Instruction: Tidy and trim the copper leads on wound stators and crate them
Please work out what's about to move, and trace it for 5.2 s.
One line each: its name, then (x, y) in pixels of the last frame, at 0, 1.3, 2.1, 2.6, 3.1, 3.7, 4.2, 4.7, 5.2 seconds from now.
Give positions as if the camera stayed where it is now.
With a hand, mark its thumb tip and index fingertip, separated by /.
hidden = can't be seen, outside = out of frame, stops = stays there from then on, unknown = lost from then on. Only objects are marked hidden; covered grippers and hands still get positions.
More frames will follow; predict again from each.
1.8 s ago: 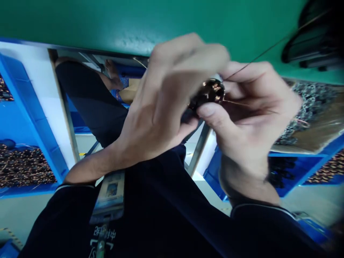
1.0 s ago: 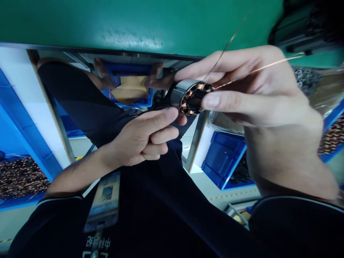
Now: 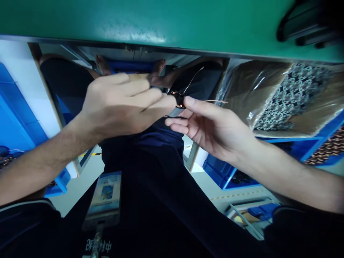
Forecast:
copper-wound stator: (175, 102) (199, 99) (183, 109) (40, 106) outside stops
copper-wound stator: hidden hidden hidden hidden hidden hidden (145, 109) (162, 95) (155, 101)
left hand: (175, 111)/(161, 117) (190, 166)/(191, 159) (137, 133)/(136, 135) (97, 105)/(34, 56) (88, 42)/(53, 30) (93, 74)/(61, 45) (171, 129)/(153, 81) (206, 116)/(156, 81) (153, 101)/(147, 84)
right hand: (179, 97)/(176, 105) (197, 114)/(193, 88) unknown

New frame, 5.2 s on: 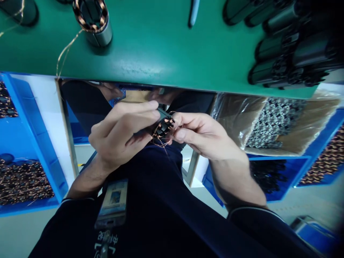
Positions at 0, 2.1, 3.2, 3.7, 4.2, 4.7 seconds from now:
copper-wound stator: (163, 126) (171, 131) (166, 137) (166, 135) (168, 140) (168, 142)
left hand: (161, 125)/(159, 116) (167, 134)/(179, 120) (188, 145)/(181, 128) (179, 135)/(177, 127) (187, 143)/(181, 132) (188, 155)/(182, 132)
right hand: (172, 139)/(171, 139) (188, 146)/(195, 135) (226, 119)/(227, 97) (191, 124)/(193, 111) (181, 145)/(179, 132) (187, 146)/(190, 150)

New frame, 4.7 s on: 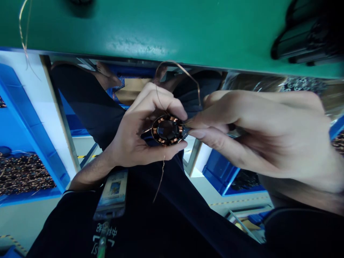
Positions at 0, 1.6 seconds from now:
left hand: (191, 145)/(184, 118) (178, 144)/(182, 136)

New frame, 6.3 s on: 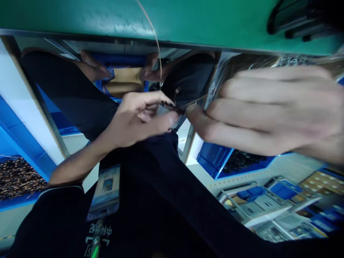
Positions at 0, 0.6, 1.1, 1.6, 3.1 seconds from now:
copper-wound stator: (169, 115) (172, 117) (178, 119) (159, 117) (156, 111)

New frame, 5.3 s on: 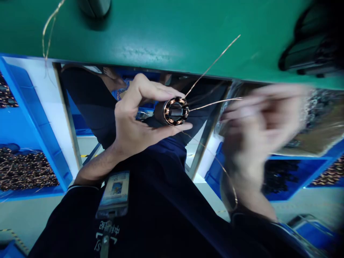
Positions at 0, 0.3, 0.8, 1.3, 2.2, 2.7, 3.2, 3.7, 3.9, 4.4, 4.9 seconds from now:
copper-wound stator: (173, 111) (195, 106) (208, 114) (199, 118) (199, 110) (195, 118) (191, 129) (197, 116) (197, 108) (202, 114) (178, 113)
left hand: (204, 130)/(176, 102) (189, 139)/(194, 81) (150, 99)/(145, 98) (182, 126)/(177, 117) (215, 145)/(185, 90) (202, 145)/(185, 109) (193, 148)/(192, 167) (193, 125)/(187, 145) (204, 123)/(184, 135) (200, 135)/(182, 145) unknown

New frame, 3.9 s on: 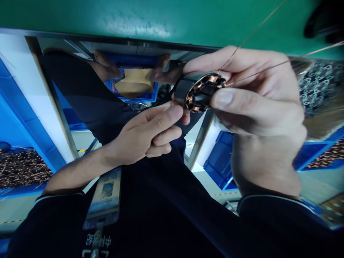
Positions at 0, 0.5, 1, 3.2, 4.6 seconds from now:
copper-wound stator: (198, 92) (204, 99) (176, 100) (255, 79) (72, 146)
left hand: (206, 110)/(182, 126) (202, 125)/(180, 138) unknown
right hand: (205, 102)/(190, 66) (219, 108)/(190, 68) (181, 101)/(176, 103) (245, 91)/(226, 88) unknown

